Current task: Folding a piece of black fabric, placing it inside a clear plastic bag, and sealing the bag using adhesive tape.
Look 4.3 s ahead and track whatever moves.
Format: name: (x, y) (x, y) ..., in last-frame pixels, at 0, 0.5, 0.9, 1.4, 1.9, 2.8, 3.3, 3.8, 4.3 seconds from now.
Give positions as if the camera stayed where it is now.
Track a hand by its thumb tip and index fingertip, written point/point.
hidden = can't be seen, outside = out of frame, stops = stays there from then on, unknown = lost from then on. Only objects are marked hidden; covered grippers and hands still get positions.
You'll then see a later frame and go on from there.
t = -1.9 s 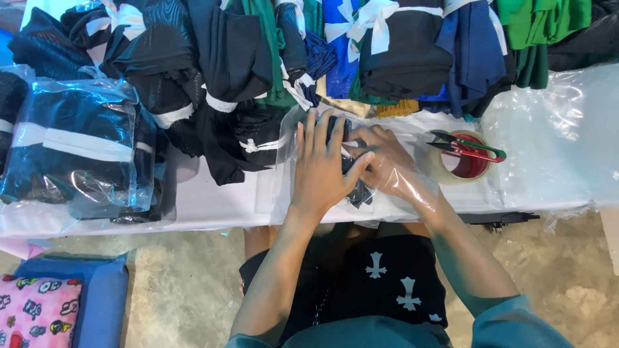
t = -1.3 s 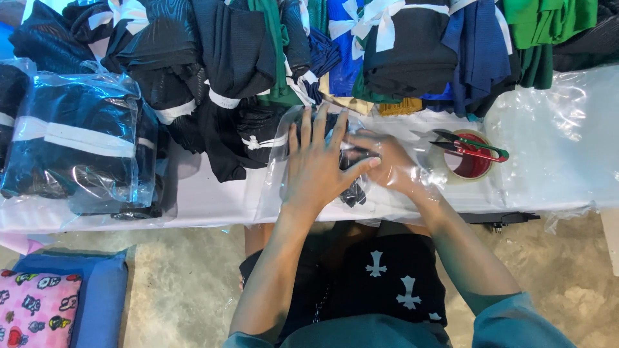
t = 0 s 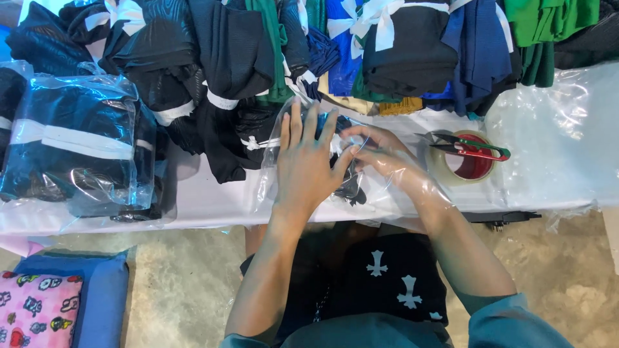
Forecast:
black fabric bundle with white tie: (334, 155) (326, 156) (325, 157) (325, 157) (320, 157) (312, 155) (309, 157) stops
left hand: (355, 147)/(334, 111) (377, 152)/(355, 124) (362, 143)/(357, 120) (340, 143)/(344, 118) (336, 134)/(341, 112) (342, 136)/(354, 115) (344, 138)/(350, 112) (359, 137)/(344, 118) (355, 133)/(334, 113)
right hand: (348, 148)/(344, 129) (380, 148)/(367, 160) (357, 162)/(351, 148) (339, 175)/(328, 144) (338, 186)/(334, 172) (335, 176)/(336, 175) (331, 168)/(337, 175) (344, 163)/(340, 163) (343, 157)/(339, 143)

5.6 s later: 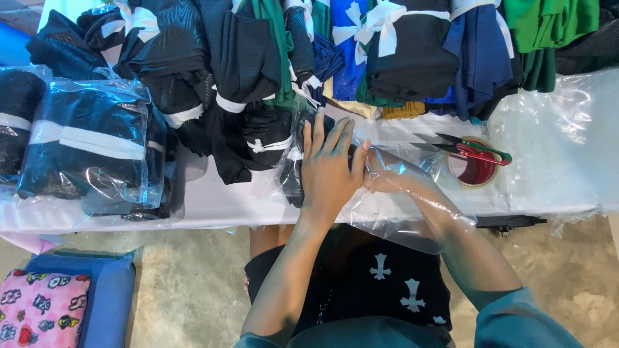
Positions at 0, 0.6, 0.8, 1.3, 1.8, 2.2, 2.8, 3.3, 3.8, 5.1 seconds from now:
clear plastic bag: (362, 174) (363, 174) (364, 174) (369, 165) (362, 165) (353, 166) (350, 168) (350, 171) (348, 171) (337, 149)
black fabric bundle with white tie: (308, 159) (309, 159) (309, 159) (309, 160) (314, 162) (320, 160) (315, 161) (319, 164) (321, 165) (317, 152)
black fabric roll with white tie: (300, 34) (300, 34) (300, 34) (300, 34) (300, 34) (300, 34) (300, 34) (300, 34) (300, 34) (296, 11)
left hand: (371, 141)/(352, 124) (366, 136)/(354, 120) (355, 134)/(354, 122) (354, 157)/(359, 141) (390, 148)/(354, 135) (347, 144)/(351, 113) (355, 151)/(349, 150) (354, 151)/(348, 150) (343, 150)/(349, 127) (302, 37)/outside
right hand: (347, 181)/(356, 168) (344, 181)/(353, 169) (343, 168)/(355, 177) (377, 162)/(381, 163) (396, 139)/(385, 149) (357, 142)/(356, 140) (359, 155)/(357, 152) (357, 146)/(349, 137) (354, 146)/(350, 123) (311, 34)/(305, 17)

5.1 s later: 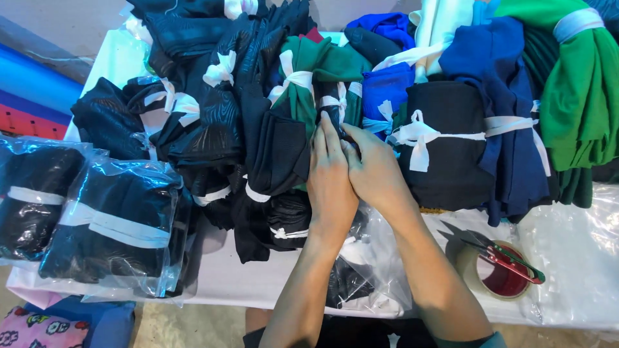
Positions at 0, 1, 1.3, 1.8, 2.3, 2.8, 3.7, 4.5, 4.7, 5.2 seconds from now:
clear plastic bag: (366, 266) (364, 288) (365, 278) (368, 283) (374, 277) (376, 268) (379, 279) (380, 281) (381, 284) (385, 270)
black fabric bundle with white tie: (343, 266) (337, 283) (338, 270) (340, 276) (344, 270) (344, 261) (346, 276) (345, 281) stops
black fabric roll with white tie: (334, 121) (386, 248) (388, 254) (387, 255) (414, 250) (391, 262) (413, 275) (423, 266) (425, 265) (427, 275)
left hand: (338, 146)/(326, 114) (353, 263)/(365, 246) (370, 251)/(371, 243) (384, 259)/(372, 240) (388, 268)/(381, 270) (366, 247)/(363, 262) (373, 250)/(372, 270) (404, 276)/(405, 273) (403, 275)/(408, 271) (400, 254)/(399, 243)
right hand: (346, 141)/(340, 121) (359, 260)/(376, 197) (370, 269)/(384, 218) (386, 284)/(383, 233) (418, 272)/(408, 216) (408, 283)/(402, 274) (398, 266)/(403, 269) (410, 257)/(425, 252) (411, 254)/(427, 248) (411, 271)/(418, 264)

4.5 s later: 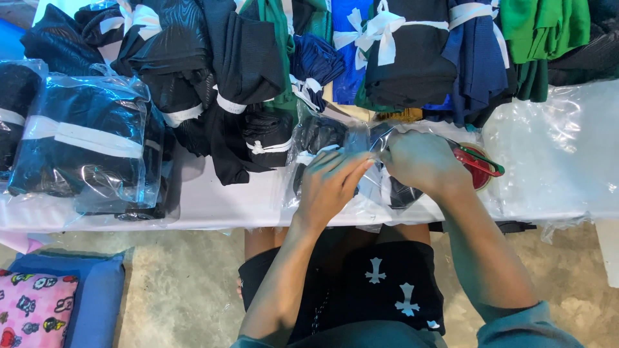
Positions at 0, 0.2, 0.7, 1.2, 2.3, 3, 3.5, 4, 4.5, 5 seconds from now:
clear plastic bag: (353, 172) (353, 171) (359, 170) (362, 172) (367, 169) (368, 170) (369, 166) (368, 168) (367, 170) (364, 172)
black fabric roll with white tie: (395, 166) (397, 167) (398, 169) (396, 169) (381, 171) (374, 167) (365, 166) (358, 166) (355, 166) (350, 168)
left hand: (373, 158)/(375, 156) (371, 151)/(377, 152) (371, 147)/(370, 142) (374, 143)/(372, 140) (406, 161)/(389, 168) (399, 166)/(392, 187) (388, 164)/(365, 132) (401, 170)/(368, 136) (400, 166)/(369, 134) (414, 174)/(377, 142)
right hand: (382, 157)/(396, 155) (382, 155)/(398, 153) (381, 162)/(389, 164) (386, 156)/(397, 163) (388, 178)/(392, 185) (386, 197)/(391, 204) (386, 182)/(387, 187) (387, 185)/(387, 188) (385, 185)/(384, 187) (384, 186)/(382, 186)

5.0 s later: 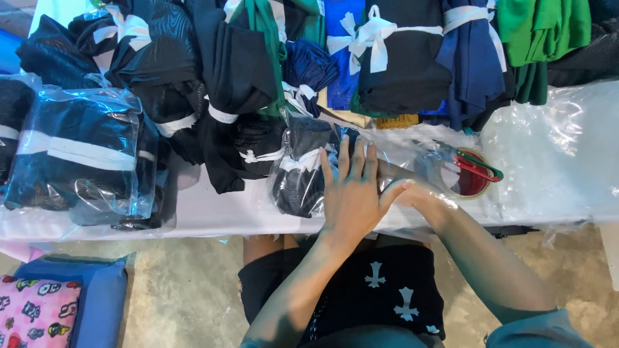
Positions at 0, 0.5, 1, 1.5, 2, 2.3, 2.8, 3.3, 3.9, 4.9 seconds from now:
clear plastic bag: (362, 176) (363, 175) (365, 175) (362, 173) (364, 172) (372, 172) (376, 172) (377, 171) (378, 126) (372, 133)
black fabric bundle with white tie: (303, 167) (303, 167) (305, 169) (305, 170) (305, 174) (305, 174) (307, 173) (316, 178) (350, 189) (353, 200)
black fabric roll with white tie: (348, 172) (345, 170) (346, 170) (346, 171) (351, 171) (346, 170) (348, 170) (349, 168) (358, 153) (357, 159)
left hand: (410, 181)/(372, 148) (408, 180)/(386, 146) (363, 163)/(365, 145) (367, 161)/(366, 139) (356, 159)/(363, 139) (354, 144)/(352, 125) (359, 129)/(353, 118) (359, 135)/(358, 129) (307, 133)/(307, 137) (329, 138)/(326, 143)
right hand: (384, 189)/(381, 188) (372, 179)/(369, 176) (369, 169)/(364, 154) (383, 148)/(386, 157) (376, 170)/(384, 164) (359, 196)/(358, 173) (357, 172)/(359, 165) (354, 176)/(361, 155) (387, 166)/(363, 158) (402, 144)/(421, 132)

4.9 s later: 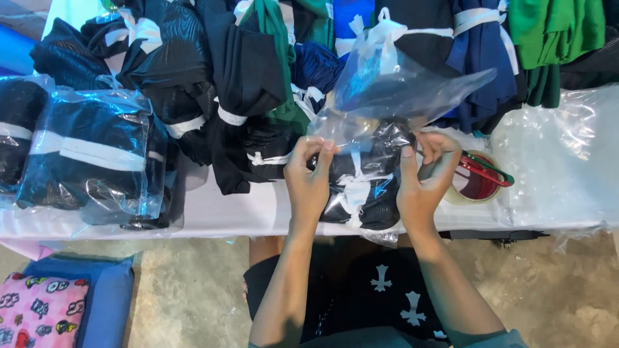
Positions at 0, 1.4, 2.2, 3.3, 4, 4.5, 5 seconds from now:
clear plastic bag: (377, 135) (369, 138) (370, 140) (370, 130) (372, 131) (373, 128) (369, 187)
left hand: (334, 140)/(332, 145) (325, 141)/(324, 145) (322, 139)/(316, 142) (321, 140)/(317, 142) (318, 138)/(313, 141) (314, 140)/(317, 133) (310, 147)/(317, 152)
right hand: (408, 147)/(428, 135) (406, 122)/(398, 148) (416, 129)/(394, 134) (437, 122)/(420, 125) (399, 136)/(402, 130) (419, 133)/(407, 135) (423, 144)/(421, 161)

